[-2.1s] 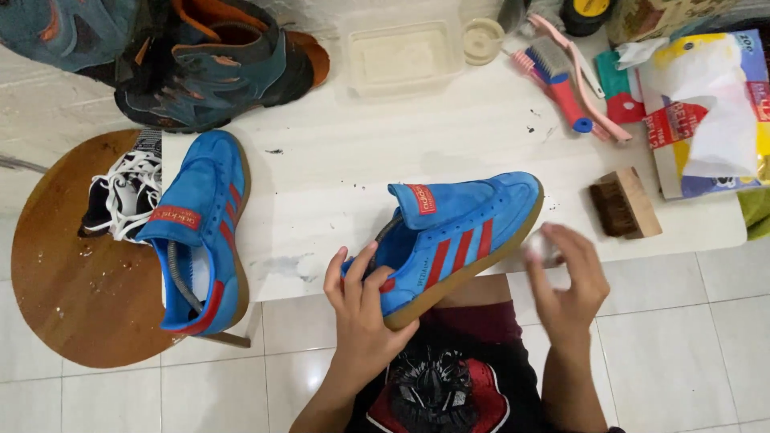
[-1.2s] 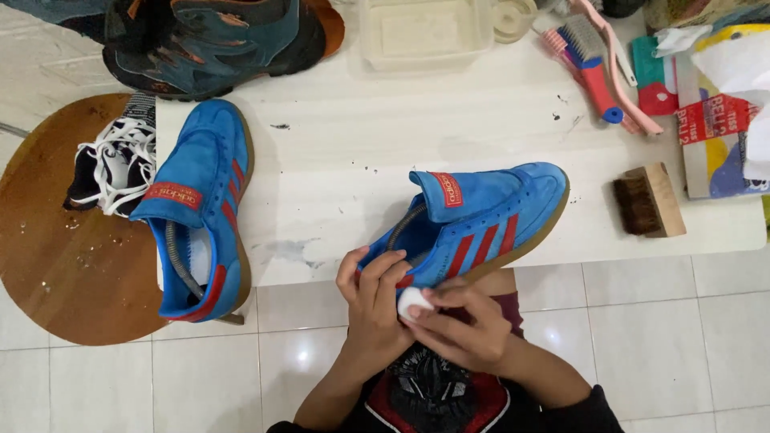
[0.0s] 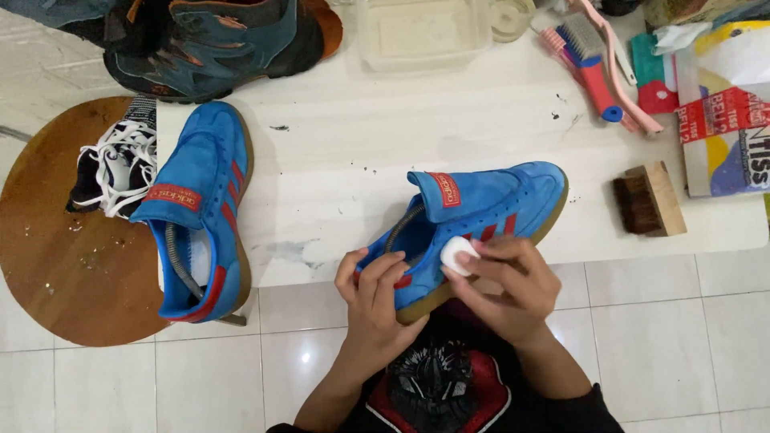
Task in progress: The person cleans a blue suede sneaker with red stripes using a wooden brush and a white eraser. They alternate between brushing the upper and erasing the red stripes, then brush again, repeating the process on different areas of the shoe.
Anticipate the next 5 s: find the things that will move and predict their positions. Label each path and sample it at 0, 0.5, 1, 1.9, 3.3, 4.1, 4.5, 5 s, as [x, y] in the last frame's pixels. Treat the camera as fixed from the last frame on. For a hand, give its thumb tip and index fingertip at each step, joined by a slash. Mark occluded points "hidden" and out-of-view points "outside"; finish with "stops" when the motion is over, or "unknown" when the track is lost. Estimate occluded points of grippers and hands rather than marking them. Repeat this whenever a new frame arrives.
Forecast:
white eraser: [458, 255] [448, 264] [432, 289] [460, 260] [453, 253] [456, 252] [435, 292] [464, 251]
right hand: [447, 267]/[466, 257] [441, 277]/[461, 277] [427, 306]/[439, 294] [453, 279]/[465, 262] [442, 271]/[458, 254] [446, 272]/[462, 253] [432, 315]/[435, 292] [455, 274]/[464, 257]

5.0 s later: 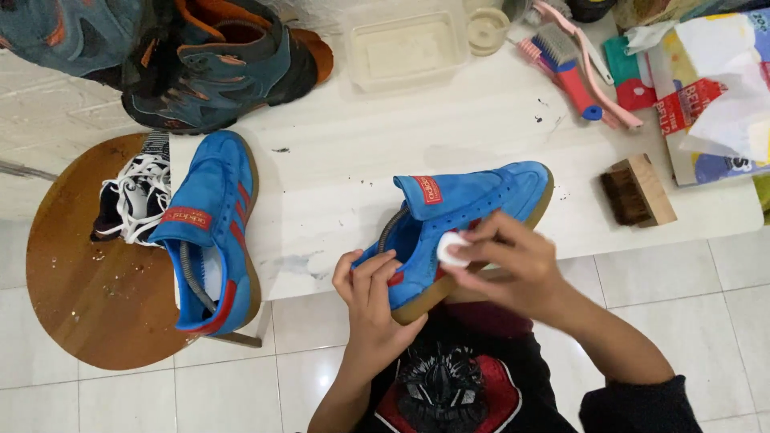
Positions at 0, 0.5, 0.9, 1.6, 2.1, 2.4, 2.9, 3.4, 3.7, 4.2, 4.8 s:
white eraser: [454, 249] [447, 261] [428, 283] [421, 286] [421, 296] [427, 297] [447, 272] [462, 251] [451, 254] [443, 264] [458, 251]
right hand: [448, 271]/[454, 255] [444, 286]/[452, 263] [428, 296]/[435, 272] [418, 306]/[424, 286] [416, 312]/[423, 295] [420, 314]/[425, 296] [446, 296]/[459, 285] [456, 270]/[464, 253] [445, 275]/[452, 256] [440, 288]/[444, 262] [453, 269]/[460, 252]

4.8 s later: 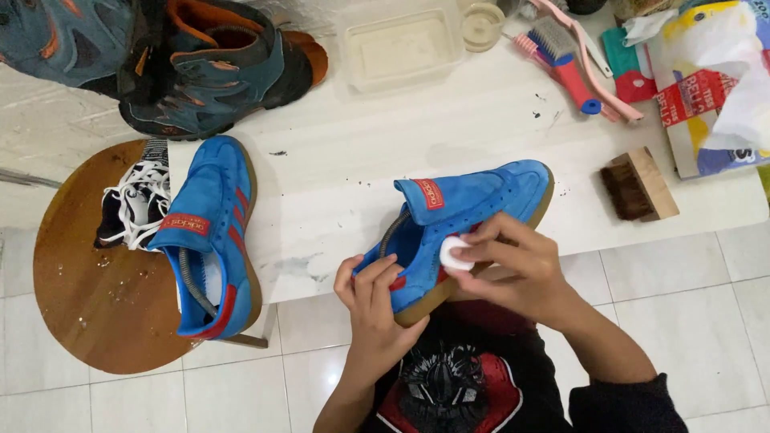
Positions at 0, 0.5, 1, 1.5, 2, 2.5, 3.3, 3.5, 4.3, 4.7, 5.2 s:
blue suede sneaker with red stripes: [456, 236] [453, 236] [449, 226] [449, 225] [455, 225] [442, 224] [438, 231] [439, 228] [444, 229] stops
white eraser: [456, 253] [434, 275] [575, 214] [567, 212] stops
wooden shoe brush: [639, 185] [639, 185] [639, 185] [639, 185] [639, 185] [635, 181] [540, 243] [494, 237] [470, 238] [426, 306] [467, 251]
left hand: [421, 301]/[401, 271] [428, 298]/[398, 268] [413, 295]/[381, 253] [427, 296]/[393, 256] [427, 296]/[392, 255] [409, 297]/[377, 249] [404, 294]/[384, 254] [409, 296]/[377, 246] [413, 298]/[380, 257] [409, 298]/[381, 259] [410, 299]/[361, 260]
right hand: [451, 272]/[457, 255] [431, 296]/[436, 270] [567, 211]/[581, 212] [562, 204]/[568, 204] [606, 204]/[624, 191] [622, 194]/[662, 168] [591, 269]/[511, 238] [491, 265]/[502, 209] [461, 246]/[480, 215] [435, 322]/[435, 287] [457, 265]/[485, 234]

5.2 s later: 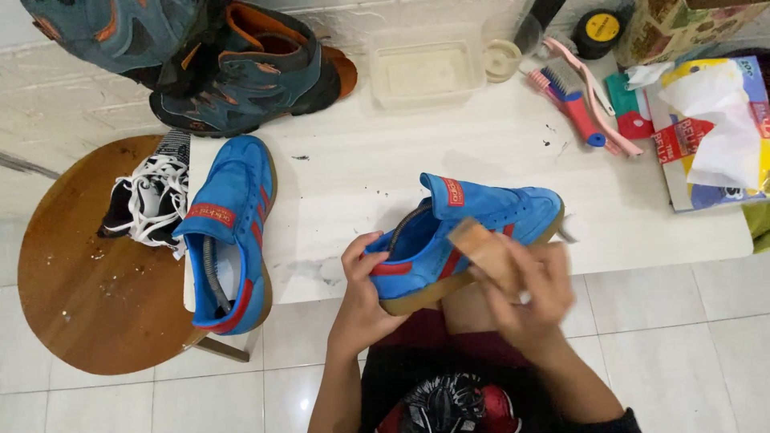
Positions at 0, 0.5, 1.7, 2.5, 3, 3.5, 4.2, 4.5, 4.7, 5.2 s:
blue suede sneaker with red stripes: [463, 238] [464, 240] [462, 248] [466, 253] [475, 252] [475, 253] [488, 223] [500, 218] [497, 216] [484, 217]
white eraser: [570, 227] [570, 227] [570, 227] [574, 232] [531, 267] [528, 269] [509, 292] [476, 294] [443, 327] [419, 353]
wooden shoe brush: [486, 255] [419, 317] [637, 224] [640, 218] stops
left hand: [425, 299]/[385, 255] [412, 300]/[380, 257] [431, 318]/[387, 265] [433, 316]/[393, 278] [429, 313]/[427, 307] [363, 345]/[360, 325] [439, 261]/[418, 288] [452, 280]/[440, 291] [444, 275]/[434, 288] [429, 277]/[424, 281]
right hand: [475, 268]/[506, 238] [436, 332]/[433, 316] [641, 223]/[658, 215] [573, 237]/[584, 229] [527, 272]/[542, 256] [522, 272]/[538, 256] [499, 299]/[522, 284] [468, 300]/[484, 288] [435, 339]/[444, 322] [417, 362]/[411, 356]

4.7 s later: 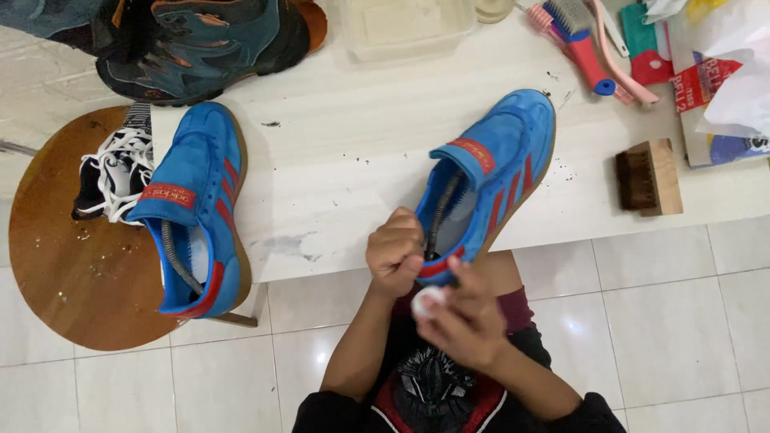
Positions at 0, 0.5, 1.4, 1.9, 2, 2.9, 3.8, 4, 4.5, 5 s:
white eraser: [428, 303] [405, 329] [408, 329] [475, 262] [460, 275] [471, 258] [438, 287] [467, 264] [445, 280] [461, 261]
left hand: [417, 257]/[412, 267] [404, 257]/[403, 259] [336, 277]/[422, 261] [422, 246]/[406, 257] [422, 243]/[406, 258] stops
right hand: [418, 317]/[426, 300] [401, 339]/[393, 335] [399, 332]/[396, 341] [460, 274]/[481, 262] [449, 284]/[460, 275] [456, 273]/[469, 257] [432, 305]/[436, 293] [454, 279]/[467, 278] [429, 294]/[444, 282] [440, 270]/[458, 260]

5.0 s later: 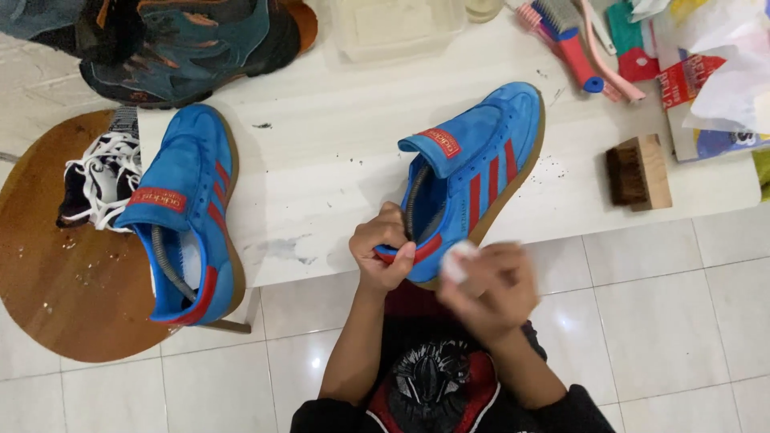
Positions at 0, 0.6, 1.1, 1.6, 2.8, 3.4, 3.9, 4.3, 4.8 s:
white eraser: [458, 261] [458, 253] [422, 286] [465, 251] [434, 288] [424, 292] [458, 260] [451, 267] [422, 287]
left hand: [419, 240]/[403, 260] [417, 238]/[402, 260] [414, 239]/[401, 258] [416, 240]/[402, 260] [414, 240]/[400, 259] [410, 240]/[400, 256] [413, 244]/[398, 258] [404, 247]/[400, 258] [406, 247]/[402, 260]
right hand: [438, 270]/[455, 260] [444, 260]/[453, 249] [414, 297]/[418, 289] [452, 257]/[461, 249] [431, 310]/[433, 296] [417, 296]/[418, 295] [443, 273]/[458, 259] [436, 287]/[451, 273] [408, 297]/[412, 295]

